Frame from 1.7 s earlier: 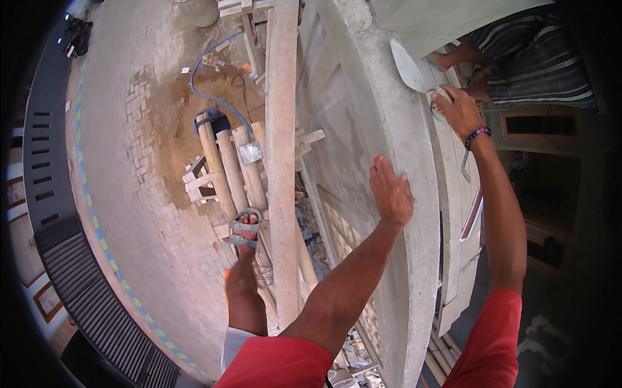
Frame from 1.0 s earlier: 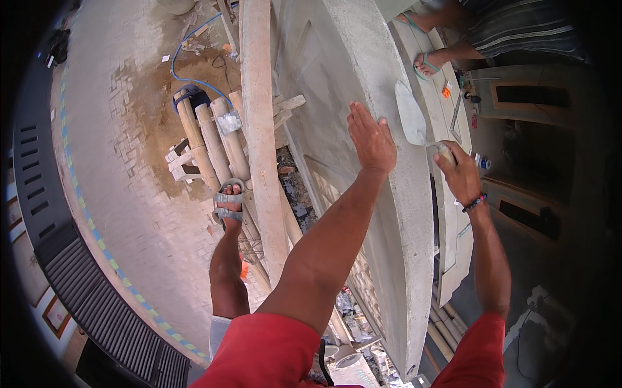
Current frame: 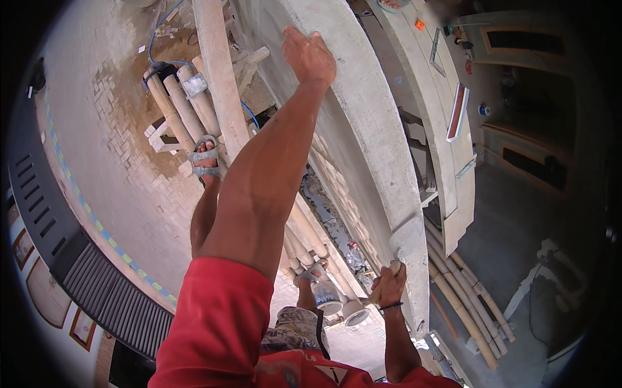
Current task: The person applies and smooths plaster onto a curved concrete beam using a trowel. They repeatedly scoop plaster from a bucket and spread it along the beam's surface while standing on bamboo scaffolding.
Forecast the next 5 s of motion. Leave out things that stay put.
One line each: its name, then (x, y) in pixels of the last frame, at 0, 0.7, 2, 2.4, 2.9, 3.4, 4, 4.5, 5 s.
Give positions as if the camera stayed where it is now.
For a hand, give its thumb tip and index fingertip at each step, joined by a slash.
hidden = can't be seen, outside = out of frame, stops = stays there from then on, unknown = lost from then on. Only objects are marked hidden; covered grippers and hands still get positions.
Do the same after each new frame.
metal trowel with wooden handle: (401, 250) (377, 227) (403, 291) (408, 244) (408, 267) (419, 282) (402, 197) (368, 121) (430, 181)
left hand: (318, 36)/(291, 29) (311, 34)/(293, 28) (287, 31)/(281, 30) (281, 28)/(272, 26) (276, 22)/(261, 25) (262, 19)/(248, 17) (287, 30)/(276, 28) (310, 32)/(288, 26) (386, 129)/(388, 97)
right hand: (385, 266)/(391, 261) (362, 244)/(366, 236) (394, 292)/(393, 291) (391, 264)/(392, 259) (396, 282)/(397, 278) (409, 284)/(409, 283) (382, 218)/(382, 214) (355, 148)/(357, 146) (414, 186)/(416, 183)

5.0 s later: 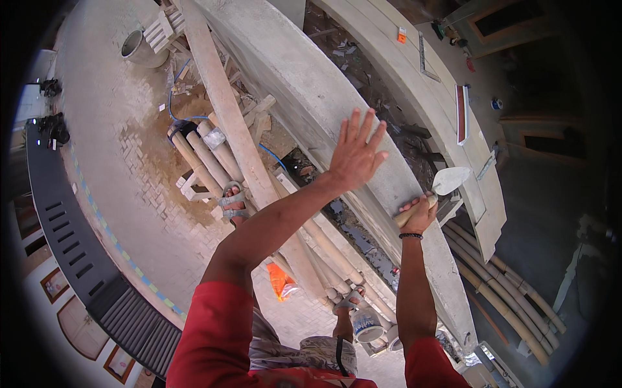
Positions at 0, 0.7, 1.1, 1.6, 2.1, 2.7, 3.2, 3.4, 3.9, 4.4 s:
metal trowel with wooden handle: (439, 187) (442, 191) (444, 190) (441, 130) (293, 42) (271, 18) (267, 13) (262, 16) outside (250, 12)
left hand: (378, 148)/(372, 117) (375, 149)/(386, 124) (304, 46)/(288, 26) (372, 97)/(362, 75) (375, 94)/(368, 76) (370, 93)/(368, 78) (370, 92)/(370, 77) (369, 93)/(368, 79) (371, 93)/(370, 77) (378, 95)/(376, 73)
right hand: (424, 196)/(427, 192) (423, 200)/(427, 196) (424, 199)/(428, 196) (434, 154)/(435, 148) (313, 29)/(316, 19) (285, 8)/outside (276, 2)/outside (272, 3)/outside outside (262, 1)/outside

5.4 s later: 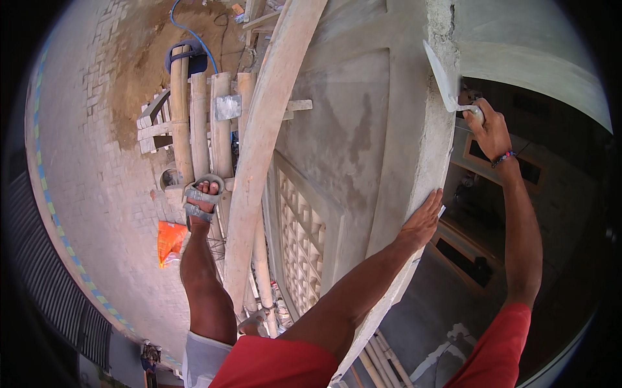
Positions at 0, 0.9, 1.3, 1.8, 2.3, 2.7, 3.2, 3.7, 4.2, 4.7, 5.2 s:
metal trowel with wooden handle: (449, 93) (476, 108) (484, 113) (437, 133) (451, 104) (450, 83) (453, 86) (431, 70) (455, 40) (450, 32) (417, 7)
left hand: (429, 223)/(441, 205) (427, 225)/(432, 209) (424, 223)/(429, 207) (428, 224)/(432, 209) (423, 224)/(427, 205) (424, 223)/(428, 207) (424, 226)/(428, 209) (428, 224)/(435, 205) stops
right hand: (467, 113)/(473, 111) (479, 126)/(484, 131) (478, 137)/(481, 133) (429, 146)/(428, 145) (452, 128)/(448, 126) (464, 101)/(467, 103) (460, 106)/(466, 109) (457, 87)/(465, 83) (465, 60)/(476, 63) (459, 55)/(470, 54) (446, 23)/(460, 26)

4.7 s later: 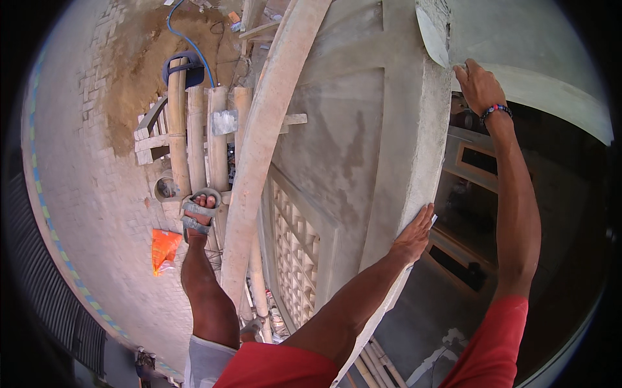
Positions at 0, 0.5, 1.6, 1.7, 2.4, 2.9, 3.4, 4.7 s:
metal trowel with wooden handle: (441, 50) (411, 26) (417, 116) (449, 113) (403, 167) (450, 118) (419, 121) (434, 130)
left hand: (421, 240)/(424, 222) (421, 236)/(424, 218) (411, 236)/(413, 218) (413, 238)/(414, 219) (411, 237)/(411, 218) (414, 238)/(415, 220) (412, 235)/(412, 215) (410, 235)/(411, 216)
right hand: (450, 73)/(461, 71) (439, 42)/(451, 43) (444, 133)/(453, 135) (455, 133)/(461, 136) (432, 173)/(440, 166) (453, 136)/(461, 137) (444, 137)/(452, 134) (451, 150)/(456, 150)

